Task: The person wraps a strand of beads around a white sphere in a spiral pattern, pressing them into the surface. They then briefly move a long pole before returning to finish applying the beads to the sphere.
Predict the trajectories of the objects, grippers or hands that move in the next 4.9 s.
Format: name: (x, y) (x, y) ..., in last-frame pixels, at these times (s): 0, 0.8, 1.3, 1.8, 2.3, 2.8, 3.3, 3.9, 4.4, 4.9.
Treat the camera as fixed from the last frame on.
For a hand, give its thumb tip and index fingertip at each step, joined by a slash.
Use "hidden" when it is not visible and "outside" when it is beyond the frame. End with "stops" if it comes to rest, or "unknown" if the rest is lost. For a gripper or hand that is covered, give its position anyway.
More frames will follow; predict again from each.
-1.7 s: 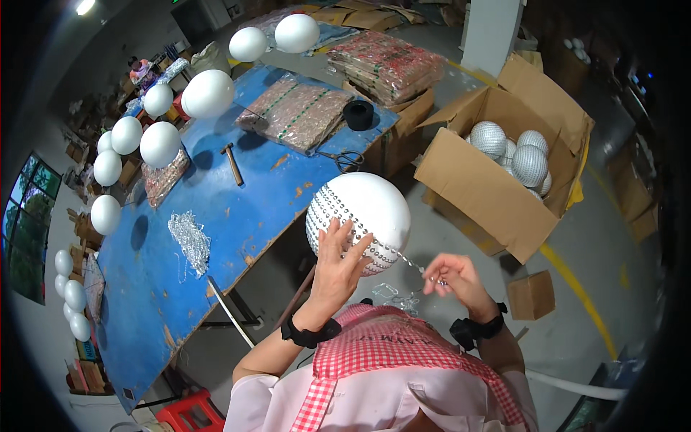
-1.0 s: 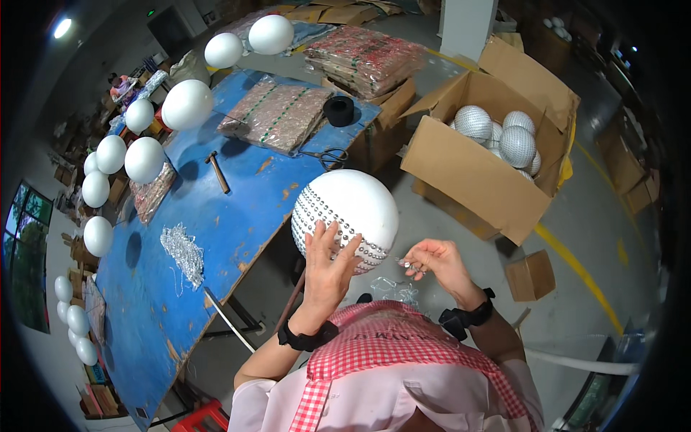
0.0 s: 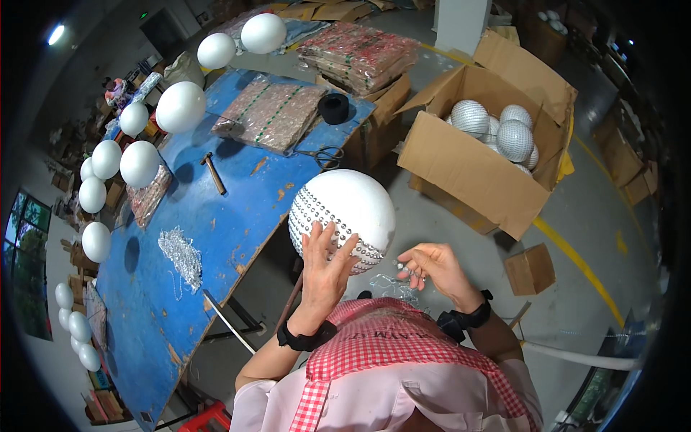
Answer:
left hand: (352, 261)/(355, 238) (340, 259)/(342, 237) (348, 261)/(346, 236) (346, 261)/(353, 241) (345, 260)/(352, 242) (330, 256)/(334, 237) (340, 260)/(315, 223) (318, 255)/(300, 225) (327, 252)/(325, 235) (324, 249)/(321, 233)
right hand: (410, 260)/(398, 261) (395, 270)/(389, 272) (396, 273)/(395, 265) (393, 270)/(389, 275) (392, 271)/(394, 272) (392, 262)/(393, 259) (398, 262)/(396, 265) (393, 275)/(390, 270) (396, 276)/(394, 270) (402, 265)/(399, 257)

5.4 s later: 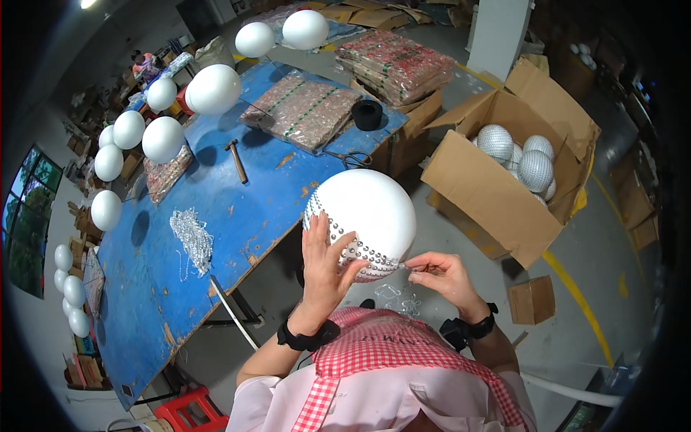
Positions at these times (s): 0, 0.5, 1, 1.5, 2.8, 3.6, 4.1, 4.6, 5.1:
silver bead strand: (404, 266) (416, 264) (404, 290) (403, 268) (411, 264) (417, 264) (413, 256) stops
left hand: (362, 261)/(349, 235) (375, 267)/(369, 246) (391, 275)/(395, 262) (387, 275)/(395, 262) (372, 272)/(373, 256) (365, 258)/(343, 231) (355, 253)/(337, 227) (364, 252)/(353, 230) (356, 246)/(351, 231)
right hand: (416, 277)/(411, 269) (426, 277)/(424, 267) (422, 283)/(417, 275) (405, 268)/(394, 265) (419, 267)/(416, 265) (435, 266)/(427, 269) (419, 260)/(419, 256) (434, 273)/(432, 264) (424, 261)/(422, 253)

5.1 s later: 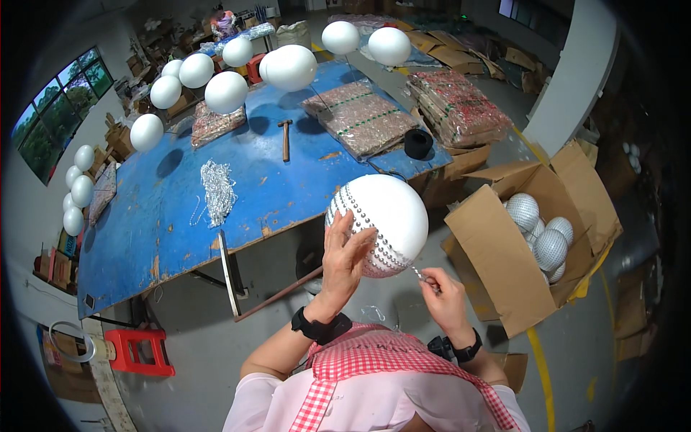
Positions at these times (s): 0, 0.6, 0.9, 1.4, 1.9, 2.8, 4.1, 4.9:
silver bead strand: (419, 274) (411, 264) (413, 267) (414, 257) (420, 261) (421, 267) (422, 268) (427, 253)
left hand: (371, 247)/(372, 231) (368, 241)/(362, 215) (379, 250)/(380, 230) (377, 253)/(385, 238) (376, 253)/(386, 240) (377, 249)/(376, 227) (368, 241)/(374, 222) (380, 243)/(382, 220)
right hand: (424, 284)/(425, 276) (420, 274)/(419, 264) (413, 276)/(410, 270) (417, 272)/(418, 255) (427, 272)/(425, 262) (427, 279)/(423, 280) (430, 274)/(430, 270) (434, 266)/(434, 255)

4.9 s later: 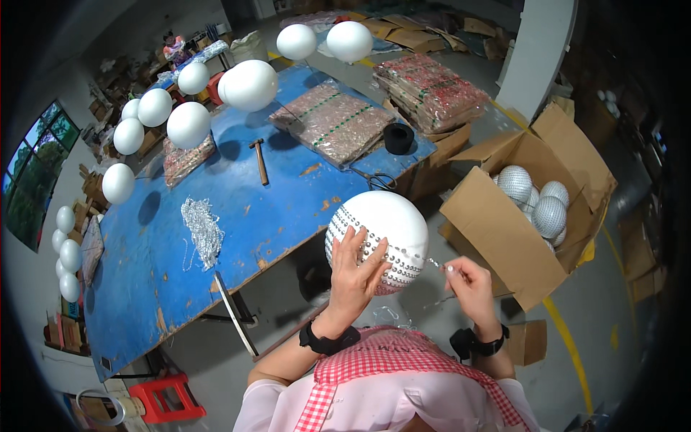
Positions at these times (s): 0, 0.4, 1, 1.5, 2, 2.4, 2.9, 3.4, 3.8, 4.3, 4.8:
silver bead strand: (436, 265) (433, 264) (439, 272) (445, 273) (425, 281) (425, 289) (403, 283) (414, 297) (422, 300) (516, 296) (470, 289)
left hand: (386, 265)/(385, 243) (373, 257)/(375, 237) (376, 267)/(384, 250) (381, 274)/(388, 258) (383, 280)/(388, 261) (397, 294)/(413, 282) (389, 300)/(407, 287) (385, 294)/(399, 283) stops
right hand: (446, 277)/(444, 265) (447, 273)/(443, 265) (451, 282)/(450, 273) (461, 284)/(461, 275) (439, 290)/(439, 285) (440, 293)/(437, 290) (414, 278)/(404, 280) (461, 304)/(459, 300) (501, 290)/(499, 292) (616, 244)/(615, 222) unknown

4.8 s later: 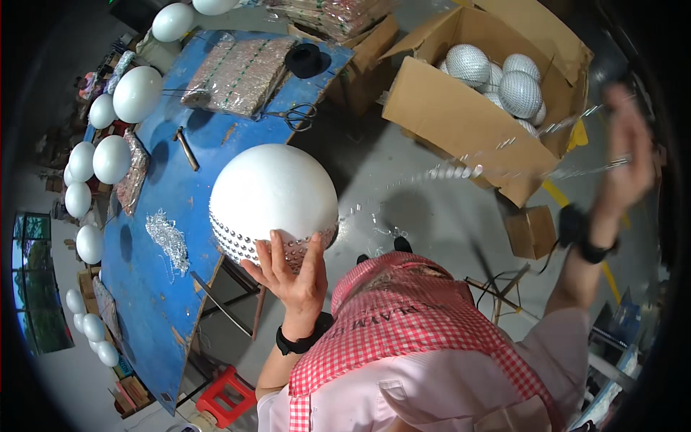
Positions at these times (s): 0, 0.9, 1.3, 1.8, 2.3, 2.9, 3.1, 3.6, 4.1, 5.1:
silver bead strand: (412, 222) (350, 212) (334, 232) (339, 229) (336, 223) (333, 211) (337, 211) (337, 220) (332, 219) (330, 214)
left hand: (311, 250)/(315, 237) (332, 266)/(330, 249) (332, 264)/(325, 249) unknown

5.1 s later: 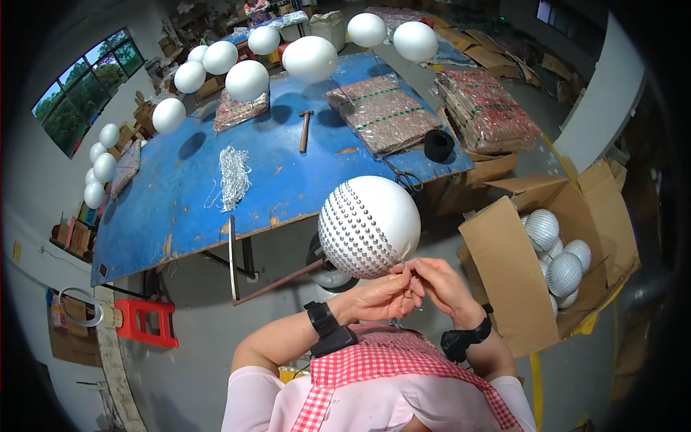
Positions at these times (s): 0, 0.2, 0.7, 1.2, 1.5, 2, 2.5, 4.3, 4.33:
silver bead strand: (406, 261) (403, 264) (407, 263) (408, 262) (410, 269) (417, 271) (416, 270) (414, 276) (413, 277)
left hand: (401, 268)/(415, 295) (409, 275)/(423, 303) (380, 295)/(387, 277) (374, 266)/(379, 234) (364, 252)/(370, 224) (370, 251)/(377, 228) (372, 248)/(373, 223) (379, 259)/(356, 213) (378, 260)/(359, 216)
right hand: (418, 259)/(399, 269) (413, 262)/(394, 277) (413, 270)/(409, 273) (412, 269)/(411, 266) (413, 277)/(416, 275) (429, 281)/(426, 278) (420, 283)/(421, 277) (415, 279)/(416, 271) (413, 281)/(413, 274)

